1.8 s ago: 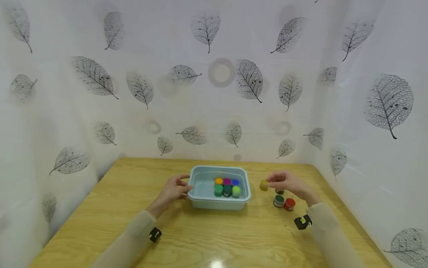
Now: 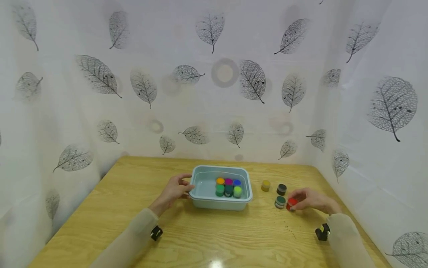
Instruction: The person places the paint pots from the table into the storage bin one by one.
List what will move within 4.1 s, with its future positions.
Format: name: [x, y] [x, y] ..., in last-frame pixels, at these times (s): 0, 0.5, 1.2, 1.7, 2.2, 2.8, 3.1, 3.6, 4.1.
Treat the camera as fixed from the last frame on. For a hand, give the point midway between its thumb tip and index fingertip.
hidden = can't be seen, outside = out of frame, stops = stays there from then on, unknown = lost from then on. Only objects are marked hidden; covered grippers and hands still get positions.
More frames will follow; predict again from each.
red paint pot: [292, 204] [292, 197] [280, 191] [265, 189] [252, 181] [236, 179] [229, 178] [220, 179] [212, 179]
right hand: [291, 205] [290, 199] [279, 192] [263, 190] [250, 182] [233, 181] [226, 180] [216, 180] [209, 179]

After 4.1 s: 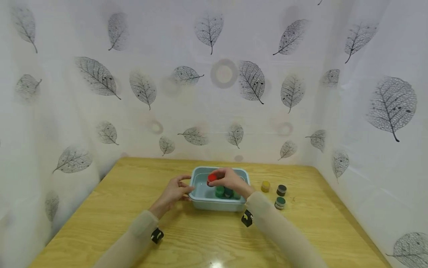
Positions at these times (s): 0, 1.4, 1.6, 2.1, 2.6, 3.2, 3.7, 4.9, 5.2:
right hand: [209, 180] [210, 184] [210, 184] [210, 183] [211, 182] [215, 181] [224, 180] [257, 180] [266, 184]

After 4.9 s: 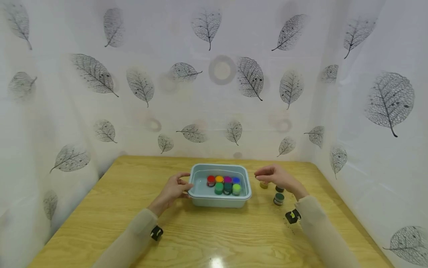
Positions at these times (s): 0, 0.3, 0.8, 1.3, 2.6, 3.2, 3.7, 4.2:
dark green paint pot: [279, 199] [279, 199] [279, 199] [279, 199] [268, 193] [259, 185] [248, 179] [233, 180]
right hand: [256, 177] [265, 181] [276, 191] [277, 200] [266, 194] [256, 186] [245, 179] [229, 180]

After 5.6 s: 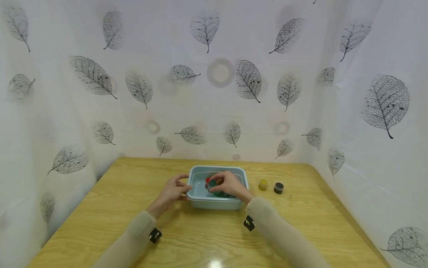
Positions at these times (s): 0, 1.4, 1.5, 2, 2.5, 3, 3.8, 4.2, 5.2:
right hand: [209, 187] [207, 190] [206, 190] [206, 189] [211, 184] [222, 179] [244, 175] [255, 177] [275, 180]

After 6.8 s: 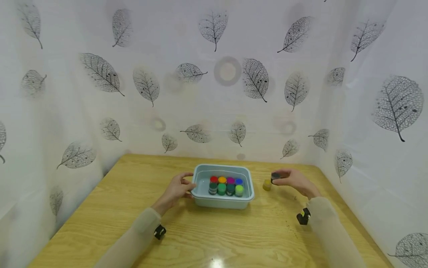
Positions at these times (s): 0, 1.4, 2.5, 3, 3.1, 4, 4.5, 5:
black paint pot: [276, 178] [244, 175] [219, 178] [209, 180] [209, 180] [205, 182] stops
right hand: [273, 178] [241, 176] [216, 180] [207, 180] stops

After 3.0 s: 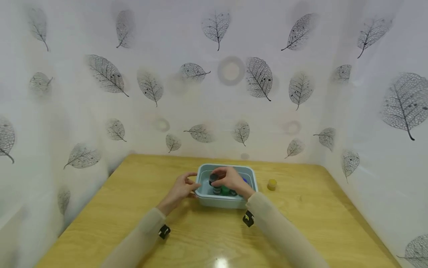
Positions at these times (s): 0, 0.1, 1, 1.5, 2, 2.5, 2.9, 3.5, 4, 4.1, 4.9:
right hand: [211, 180] [210, 179] [207, 182] [207, 181] [208, 181] [209, 179] [213, 178] [223, 177] [240, 173] [245, 173] [267, 175]

